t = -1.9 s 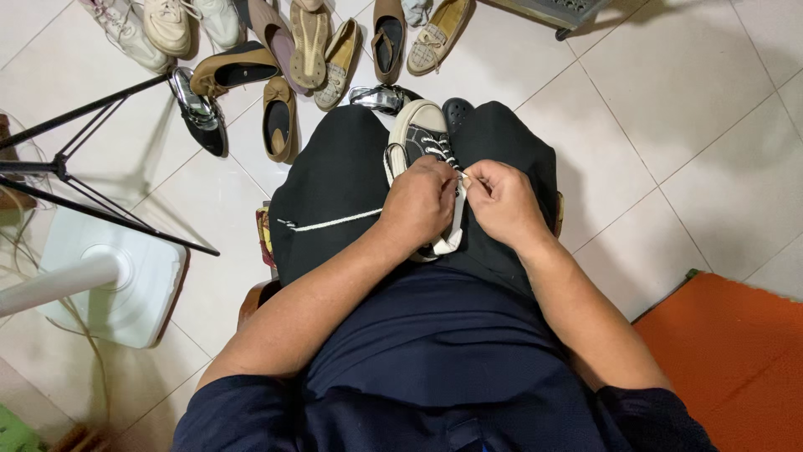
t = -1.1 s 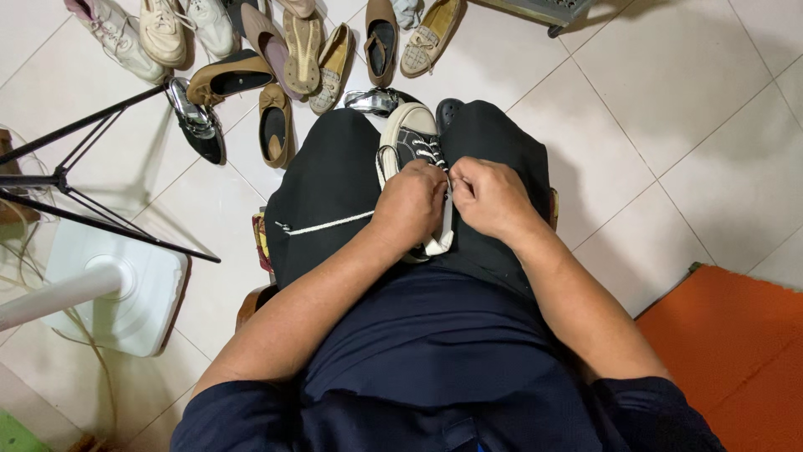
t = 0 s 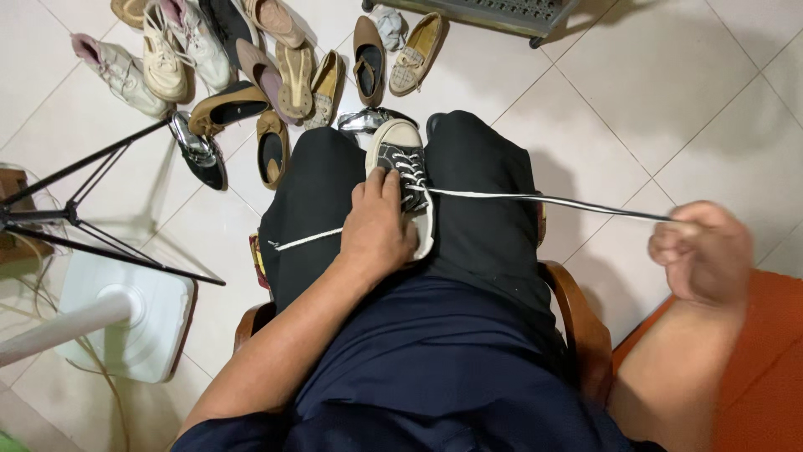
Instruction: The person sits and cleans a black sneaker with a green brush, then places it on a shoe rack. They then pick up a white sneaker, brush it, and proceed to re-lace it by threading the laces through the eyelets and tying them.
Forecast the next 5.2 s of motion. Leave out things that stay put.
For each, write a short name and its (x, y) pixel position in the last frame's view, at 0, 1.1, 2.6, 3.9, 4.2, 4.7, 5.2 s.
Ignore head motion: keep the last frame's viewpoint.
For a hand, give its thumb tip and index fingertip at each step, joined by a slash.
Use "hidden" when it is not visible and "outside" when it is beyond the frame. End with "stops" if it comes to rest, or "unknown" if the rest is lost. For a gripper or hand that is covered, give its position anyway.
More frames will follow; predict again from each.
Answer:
black canvas sneaker with white toe cap and laces: (404, 180) (451, 190) (423, 209) (423, 197) stops
left hand: (411, 227)/(392, 172) (399, 212)/(407, 196) (367, 218)/(347, 218) (386, 216)/(399, 226) (384, 221)/(395, 224) (359, 192)/(369, 182) (350, 175)/(347, 185)
right hand: (677, 217)/(667, 227) (460, 235)/(443, 245) (444, 254)/(446, 264) (439, 255)/(443, 264) (441, 255)/(446, 265) (441, 252)/(447, 260) (447, 248)/(453, 254)

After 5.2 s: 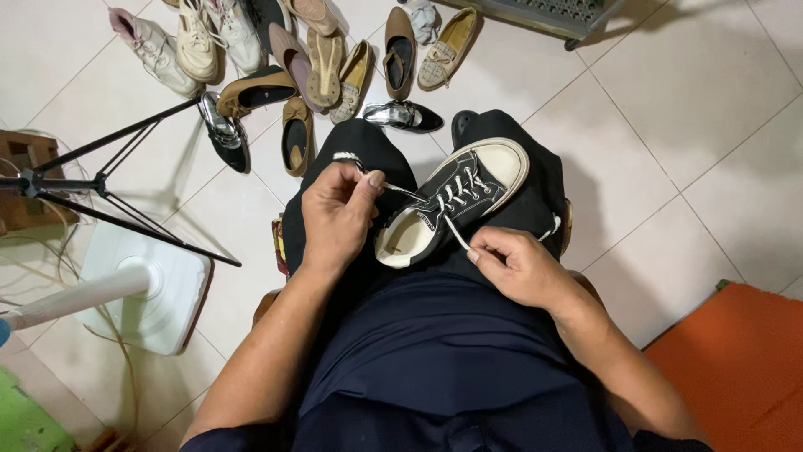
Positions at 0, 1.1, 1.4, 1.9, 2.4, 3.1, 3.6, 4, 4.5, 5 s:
black canvas sneaker with white toe cap and laces: (452, 202) (447, 201) (428, 233) (477, 197) (459, 207) (462, 206) (438, 193) (431, 198) stops
left hand: (378, 175)/(374, 184) (350, 329)/(374, 305) (386, 398)/(424, 381) (423, 262)/(450, 198) (434, 225)/(441, 200) (428, 239)/(431, 209) (433, 218)/(427, 204) (413, 221)/(414, 219) (422, 214)/(426, 228) (427, 223)/(422, 213)
right hand: (469, 254)/(474, 260) (496, 201)/(486, 216) (353, 193)/(340, 195) (453, 266)/(435, 253) (594, 254)/(571, 265) (463, 251)/(477, 227) (463, 226)/(467, 228) (476, 227)/(473, 229) (464, 268)/(462, 265) (437, 191)/(431, 186)

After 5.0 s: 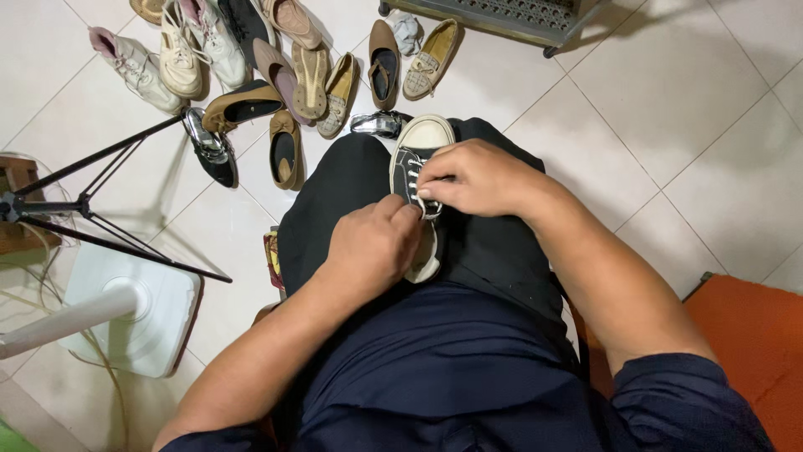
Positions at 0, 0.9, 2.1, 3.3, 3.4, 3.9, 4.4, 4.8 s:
black canvas sneaker with white toe cap and laces: (420, 197) (423, 190) (425, 192) (430, 178) (431, 183) (424, 193) (419, 199) (417, 196)
left hand: (417, 225)/(412, 216) (428, 221)/(433, 221) (308, 257)/(320, 244) (459, 225)/(472, 214) (446, 220)/(445, 220) (407, 241)/(407, 217) (416, 226)/(426, 235) (419, 234)/(411, 239)
right hand: (425, 194)/(419, 190) (439, 222)/(442, 218) (484, 208)/(495, 208) (456, 305)/(434, 286) (457, 303)/(434, 275) (465, 242)/(449, 218) (452, 268)/(446, 260) (421, 192)/(415, 184)

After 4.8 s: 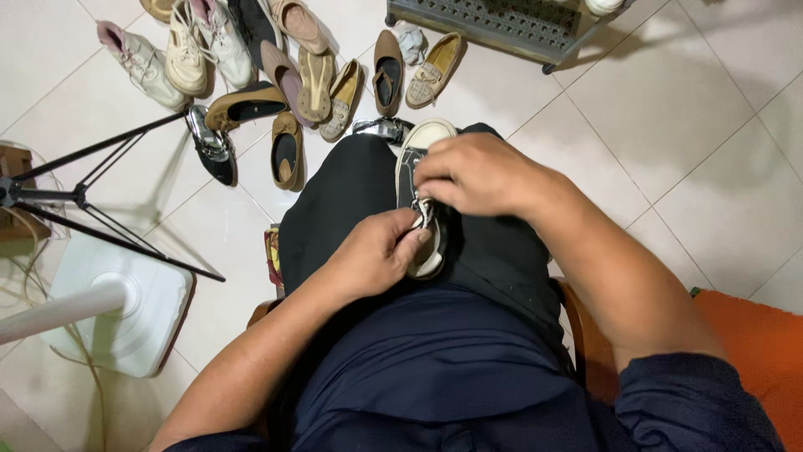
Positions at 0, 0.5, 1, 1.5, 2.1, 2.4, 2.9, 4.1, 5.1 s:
left hand: (422, 237)/(413, 242) (407, 224)/(410, 197) (416, 213)/(417, 219) (415, 212)/(416, 218) (417, 215)/(423, 217) (418, 216)/(425, 218) (417, 213)/(420, 217) (404, 219)/(406, 206) (407, 212)/(415, 215)
right hand: (426, 195)/(421, 188) (412, 206)/(411, 193) (422, 175)/(418, 152) (426, 218)/(429, 203) (429, 223)/(432, 212) (439, 212)/(441, 209) (440, 206)/(434, 198) (433, 211)/(421, 203) (426, 218)/(431, 212)

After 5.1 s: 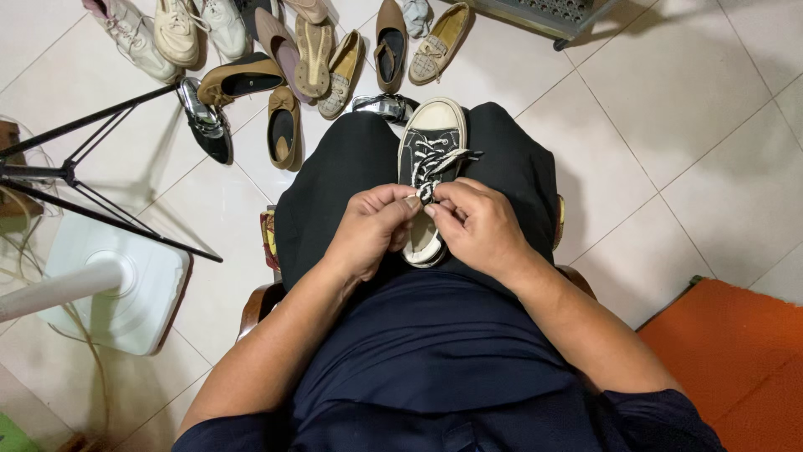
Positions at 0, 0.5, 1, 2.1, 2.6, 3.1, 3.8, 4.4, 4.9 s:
black canvas sneaker with white toe cap and laces: (430, 180) (430, 180) (430, 181) (445, 178) (484, 145) (470, 130) (442, 113) (417, 92) (418, 50)
green brush with wooden handle: hidden hidden hidden hidden hidden outside outside outside (529, 83)
left hand: (414, 201)/(421, 204) (391, 192)/(397, 196) (386, 190)/(387, 191) (394, 212)/(402, 189) (419, 172)/(430, 168) (423, 137)/(427, 151) (399, 116)/(413, 123) (385, 103)/(401, 110) (379, 99)/(401, 100)
right hand: (433, 208)/(438, 201) (473, 205)/(474, 208) (501, 197)/(502, 204) (488, 121)/(484, 104) (533, 120)/(535, 101) (512, 108)/(514, 86) outside outside (546, 118)/(536, 68)

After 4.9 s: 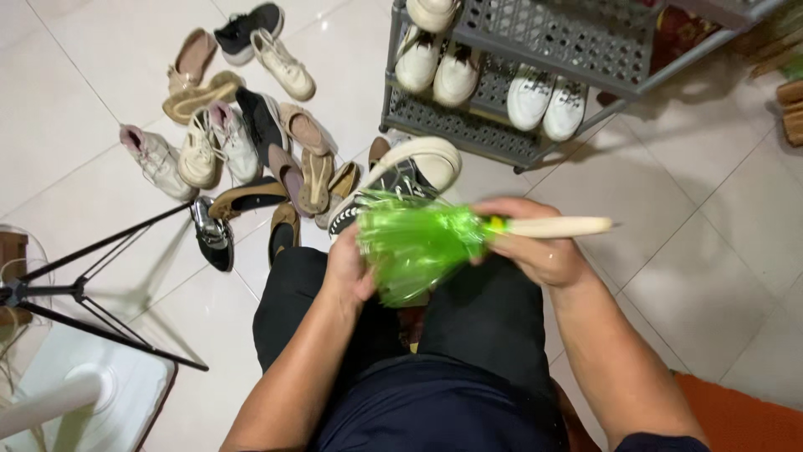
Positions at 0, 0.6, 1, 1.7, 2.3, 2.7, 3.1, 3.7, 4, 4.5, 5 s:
black canvas sneaker with white toe cap and laces: (397, 186) (383, 209) (382, 229) (402, 202) (389, 150) (381, 116) (379, 150) (385, 222) (388, 225) (408, 205) (493, 110)
green brush with wooden handle: (479, 229) (499, 237) (444, 238) (441, 265) (500, 264) (493, 266) (494, 235) (569, 81) (609, 53) (609, 62) (609, 62)
left hand: (365, 222)/(383, 223) (376, 229)/(378, 250) (399, 267)/(406, 252) (356, 217)/(375, 225) (336, 189)/(356, 187) (334, 171)/(356, 169) (329, 187)/(347, 187) (354, 235)/(364, 242) (365, 231)/(375, 243) (400, 204)/(391, 224) (426, 164)/(434, 167)
right hand: (497, 248)/(485, 212) (494, 258)/(487, 223) (463, 247)/(460, 217) (450, 298)/(434, 276) (493, 282)/(500, 266) (474, 275)/(479, 255) (482, 255)/(480, 229) (561, 113)/(555, 96) (591, 86)/(593, 65) (455, 223)/(454, 200) (515, 152)/(503, 149)

